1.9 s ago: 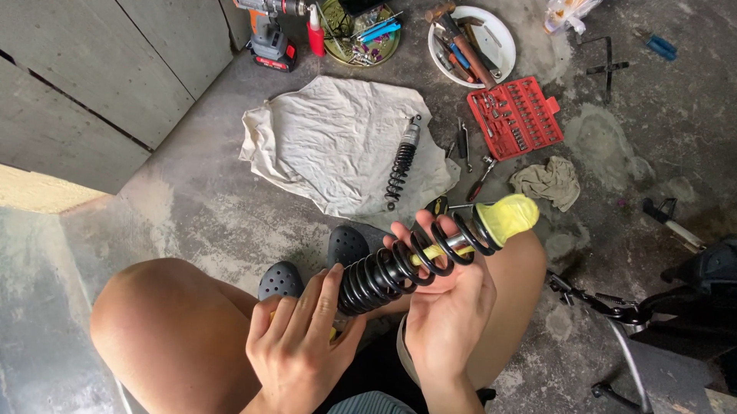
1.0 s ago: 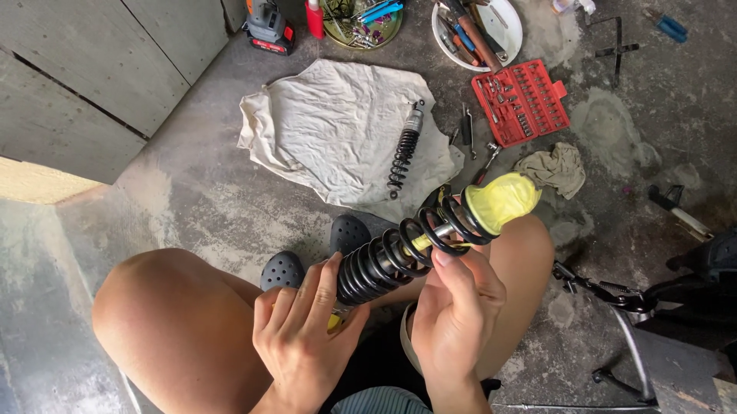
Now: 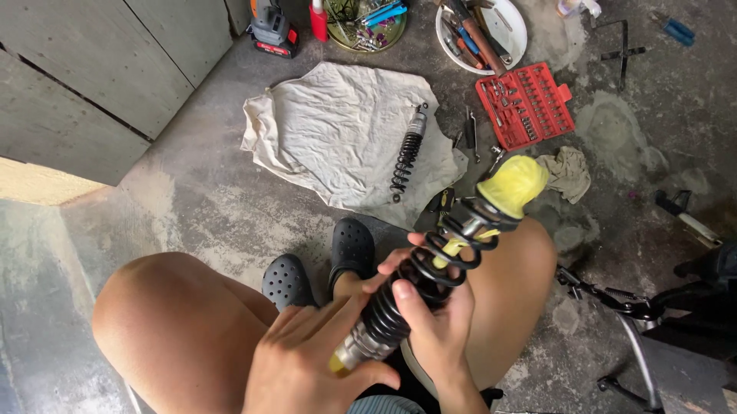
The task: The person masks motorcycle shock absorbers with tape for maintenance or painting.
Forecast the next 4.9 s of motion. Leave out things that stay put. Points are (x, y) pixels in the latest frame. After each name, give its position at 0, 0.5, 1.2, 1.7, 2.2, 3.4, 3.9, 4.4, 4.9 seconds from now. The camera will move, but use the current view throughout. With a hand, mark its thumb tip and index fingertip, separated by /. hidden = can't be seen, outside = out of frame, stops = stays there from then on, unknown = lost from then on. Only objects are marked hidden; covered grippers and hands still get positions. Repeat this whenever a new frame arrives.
shock absorber with yellow-taped end: (424, 276) (502, 267) (422, 287) (419, 278) (411, 280) (368, 289) (367, 297) (360, 296) (359, 292)
roll of yellow masking tape: (336, 363) (258, 350) (333, 380) (371, 362) (352, 364) hidden hidden (337, 372) (282, 336)
left hand: (390, 353)/(356, 286) (279, 294)/(264, 214) (401, 281)/(397, 263) (404, 265)/(415, 243) (383, 264)/(392, 254) (423, 377)/(437, 355) (329, 342)/(343, 293) (352, 334)/(348, 282) (353, 323)/(344, 269)
right hand: (397, 287)/(415, 237) (501, 259)/(495, 215) (368, 307)/(401, 255) (369, 284)/(414, 244) (369, 302)/(390, 262) (341, 295)/(367, 265) (338, 330)/(348, 280) (329, 311)/(364, 270) (335, 310)/(365, 270)

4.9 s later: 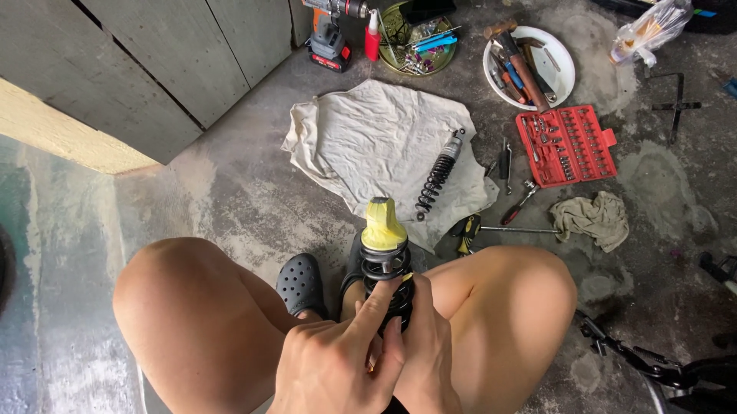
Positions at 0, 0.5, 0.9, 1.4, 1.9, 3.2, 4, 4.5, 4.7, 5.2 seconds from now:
shock absorber with yellow-taped end: (389, 301) (394, 316) (393, 336) (391, 324) (385, 318) (417, 309) (409, 302) (412, 308) (413, 310) (403, 310)
roll of yellow masking tape: (322, 325) (280, 284) (248, 253) (305, 274) (316, 263) (387, 255) (384, 247) (365, 256) (308, 261) (333, 280)
left hand: (384, 326)/(384, 274) (341, 330)/(370, 292) (322, 324)/(383, 298) (360, 369)/(388, 313) (382, 388)/(389, 316) (370, 253)/(366, 245) (393, 279)/(382, 266) (378, 306)/(387, 285) (290, 302)/(318, 280) (349, 326)/(331, 325)
right hand: (364, 314)/(398, 281) (370, 350)/(372, 313) (392, 370)/(369, 340) (364, 369)/(358, 315) (352, 338)/(355, 285) (384, 302)/(398, 286) (381, 304)/(389, 281) (377, 323)/(387, 292) (376, 338)/(384, 291) (362, 328)/(379, 291)

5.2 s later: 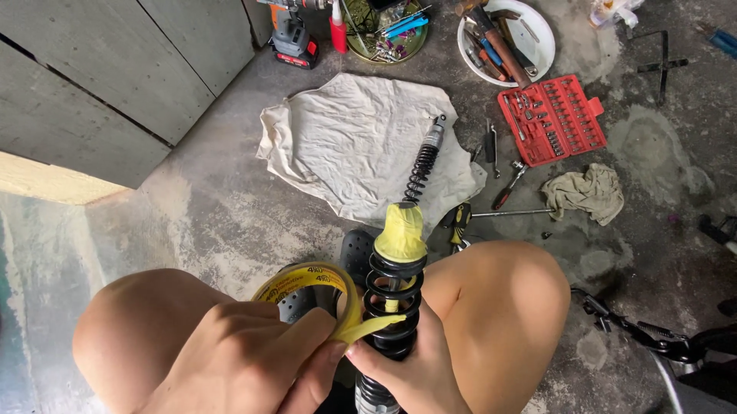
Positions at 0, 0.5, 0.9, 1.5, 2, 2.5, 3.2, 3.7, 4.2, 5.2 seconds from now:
shock absorber with yellow-taped end: (390, 320) (394, 323) (410, 359) (395, 258) (419, 236) (456, 53) (383, 157) (377, 158) (376, 161) (371, 155)
roll of yellow masking tape: (306, 304) (275, 268) (335, 241) (267, 313) (324, 373) (289, 269) (256, 171) (303, 179) (335, 189) (355, 193)
left hand: (328, 352)/(309, 353) (300, 338)/(296, 288) (343, 324)/(371, 239) (323, 332)/(299, 314) outside/(344, 387) unknown
right hand: (349, 344)/(364, 302) (364, 349)/(372, 305) (422, 394)/(377, 360) (444, 275)/(378, 246) (436, 273)/(386, 240) (444, 90)/(442, 101) (372, 163)/(388, 173) (388, 171)/(403, 169) (366, 202)/(391, 191) (376, 191)/(376, 192)

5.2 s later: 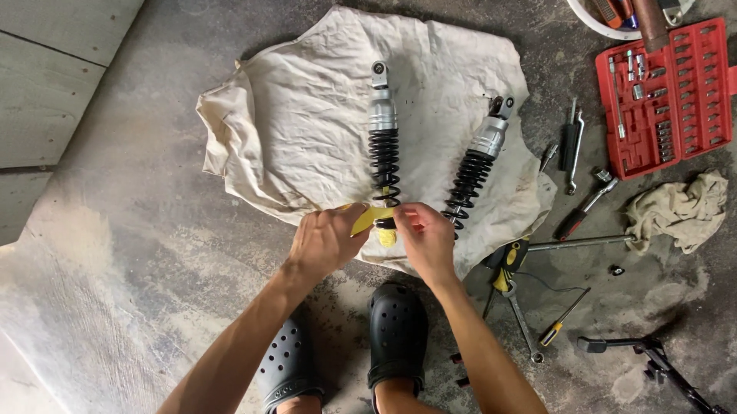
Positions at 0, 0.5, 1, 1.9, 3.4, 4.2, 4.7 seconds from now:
shock absorber with yellow-taped end: (383, 155) (383, 155) (383, 155) (390, 153) (393, 150) (391, 175) (386, 195)
roll of yellow masking tape: (362, 219) (370, 243) (366, 224) (358, 200) (339, 205) (352, 258) (339, 303)
left hand: (367, 232)/(364, 213) (376, 254)/(385, 244) (374, 221)/(368, 228) (382, 207)/(357, 190) (383, 211)/(375, 180) (367, 263)/(365, 258) (365, 315)/(331, 331)
right hand: (394, 215)/(392, 211) (394, 234)/(394, 233) (394, 220)/(396, 217) (403, 200)/(403, 198) (379, 216)/(395, 203) (392, 264)/(397, 233) (415, 327)/(399, 276)

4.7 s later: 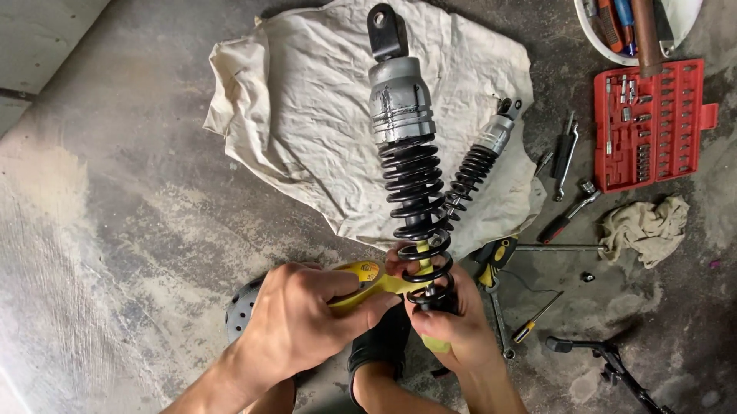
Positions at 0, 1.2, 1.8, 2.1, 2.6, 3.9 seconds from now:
shock absorber with yellow-taped end: (412, 184) outside outside outside outside outside
roll of yellow masking tape: (355, 285) outside outside outside outside outside
left hand: (381, 299)/(344, 312) outside unknown
right hand: (422, 316)/(407, 266) outside outside outside outside outside

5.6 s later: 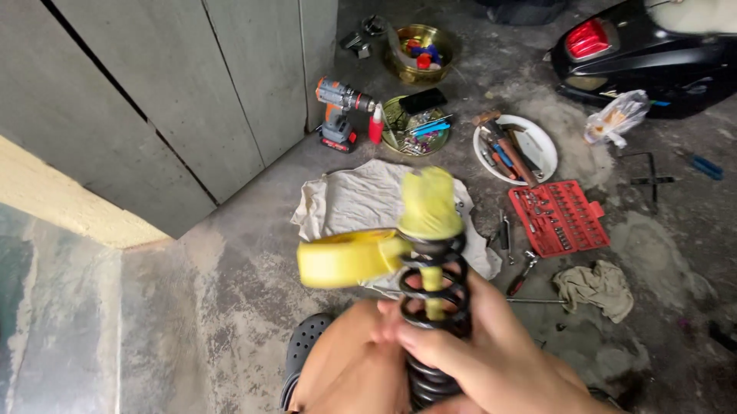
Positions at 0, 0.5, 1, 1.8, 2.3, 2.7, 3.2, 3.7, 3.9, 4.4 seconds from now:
shock absorber with yellow-taped end: (435, 328) (434, 365) (432, 398) (437, 389) (469, 390) (473, 380) (402, 342) (381, 260) (382, 244) (374, 257)
roll of yellow masking tape: (346, 258) (363, 348) (330, 351) (333, 334) (344, 327) (378, 329) (396, 303) (411, 245) (424, 258) (417, 281)
left hand: (435, 365)/(420, 300) (395, 381)/(383, 313) (364, 369)/(349, 351) (355, 365)/(358, 332) (341, 361)/(339, 345) (365, 367)/(377, 347) (414, 392)/(384, 321) (375, 284)/(382, 263) (386, 267)/(390, 241) (372, 271)/(386, 247)

